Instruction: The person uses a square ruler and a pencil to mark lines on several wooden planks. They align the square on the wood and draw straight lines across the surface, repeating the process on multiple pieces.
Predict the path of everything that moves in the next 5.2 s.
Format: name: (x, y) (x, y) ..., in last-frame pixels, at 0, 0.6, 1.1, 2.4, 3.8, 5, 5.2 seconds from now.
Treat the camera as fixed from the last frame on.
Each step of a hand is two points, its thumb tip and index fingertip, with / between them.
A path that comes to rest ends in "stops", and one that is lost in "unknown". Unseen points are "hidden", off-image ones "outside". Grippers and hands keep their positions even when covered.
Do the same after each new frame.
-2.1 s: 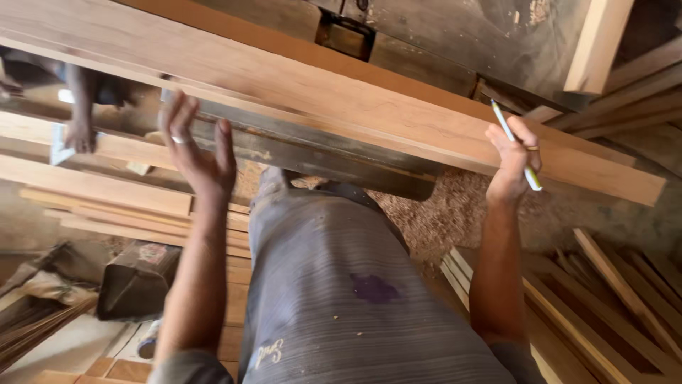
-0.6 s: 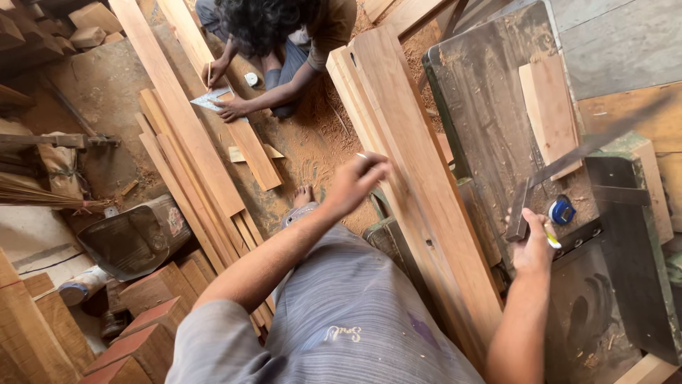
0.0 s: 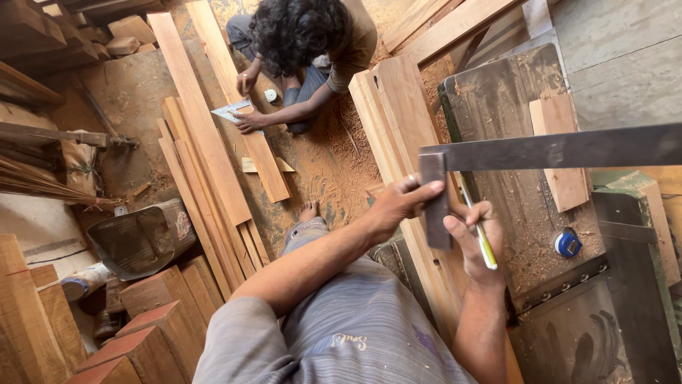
yellow and white pen: (478, 226) (458, 239) (472, 241) (458, 208) (450, 152) (458, 211) (455, 230)
dark metal try square: (506, 156) (457, 173) (435, 160) (423, 152) stops
long wooden plank: (456, 251) (445, 235) (438, 228) (438, 228) (438, 228) (438, 228) (438, 221)
left hand: (436, 186)/(438, 190) (401, 216)/(403, 214) (404, 200)/(403, 201) (403, 179)/(403, 185) stops
right hand: (454, 223)/(471, 218) (424, 240)/(453, 236) (469, 236)/(462, 218) (444, 200)/(447, 195) (423, 149)/(424, 151) (428, 208)/(453, 194) (425, 233)/(446, 218)

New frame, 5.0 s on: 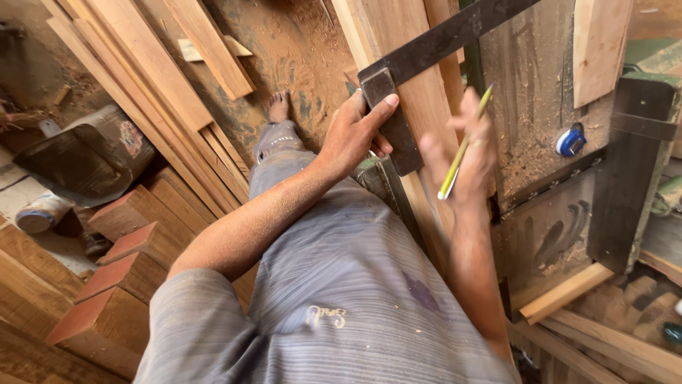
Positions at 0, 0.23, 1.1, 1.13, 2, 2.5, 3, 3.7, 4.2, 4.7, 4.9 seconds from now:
yellow and white pen: (465, 144) (457, 163) (458, 193) (458, 194) (457, 191) (510, 120) (478, 54) (477, 45) (437, 75) (506, 89) (503, 82)
dark metal try square: (426, 50) (426, 46) (442, 72) (442, 71) (441, 66) (437, 67) (419, 82) (418, 82) (457, 51) (438, 54) (435, 38)
long wooden plank: (439, 187) (438, 162) (444, 172) (443, 172) (441, 168) (431, 173) stops
left hand: (392, 99)/(391, 103) (390, 96)/(390, 98) (402, 119)/(398, 123) (402, 119)/(397, 123) (402, 115)/(397, 123) (401, 116)/(397, 123) (402, 115)/(401, 120) (401, 115)/(397, 124) (402, 116)/(395, 128) (396, 107)/(392, 116) (391, 91)/(389, 99)
right hand: (426, 141)/(461, 117) (419, 167)/(446, 148) (420, 191)/(451, 180) (421, 191)/(450, 180) (423, 189)/(452, 178) (475, 103)/(473, 84) (429, 56)/(424, 61) (426, 58)/(428, 67) (396, 77)/(402, 82) (488, 78)/(468, 81) (482, 74)/(463, 79)

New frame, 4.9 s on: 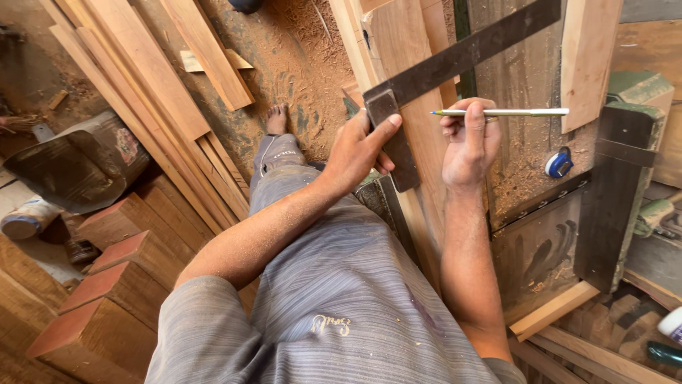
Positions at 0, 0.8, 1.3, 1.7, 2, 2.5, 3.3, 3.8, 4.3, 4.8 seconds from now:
yellow and white pen: (500, 112) (500, 106) (498, 85) (463, 34) (504, 13) (500, 52) (498, 49) (474, 19) (458, 19) (562, 18)
dark metal try square: (437, 68) (431, 51) (431, 49) (404, 70) (427, 52) (430, 42) (424, 29) (401, 46) (398, 48) (423, 34)
left hand: (395, 116)/(392, 121) (391, 101)/(385, 111) (391, 99)/(384, 112) (391, 99)/(383, 112) (392, 100)/(382, 116) (391, 95)/(384, 109) (385, 79)/(379, 94) stops
right hand: (481, 103)/(463, 106) (482, 100)/(464, 105) (461, 80)/(446, 87) (412, 37)/(407, 45) (454, 18)/(450, 27) (479, 49)/(457, 55) (475, 44)/(457, 50) (423, 22)/(412, 28) (408, 22)/(402, 28) (512, 5)/(497, 8)

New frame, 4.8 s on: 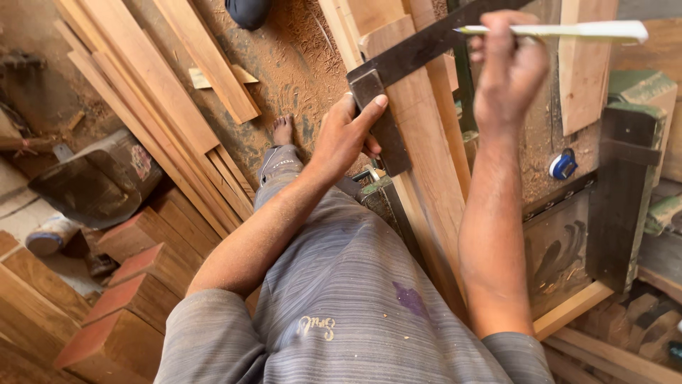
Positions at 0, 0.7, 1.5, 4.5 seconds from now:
yellow and white pen: (549, 31) (502, 312) outside outside
dark metal try square: (418, 50) (472, 168) (481, 376) outside
long wooden plank: (443, 208) (420, 195) (428, 212) (428, 212)
left hand: (384, 98)/(380, 110) (407, 175)/(403, 175) (494, 368)/(480, 352) (517, 383)/(521, 377)
right hand: (500, 22)/(487, 23) (518, 297)/(514, 293) outside outside

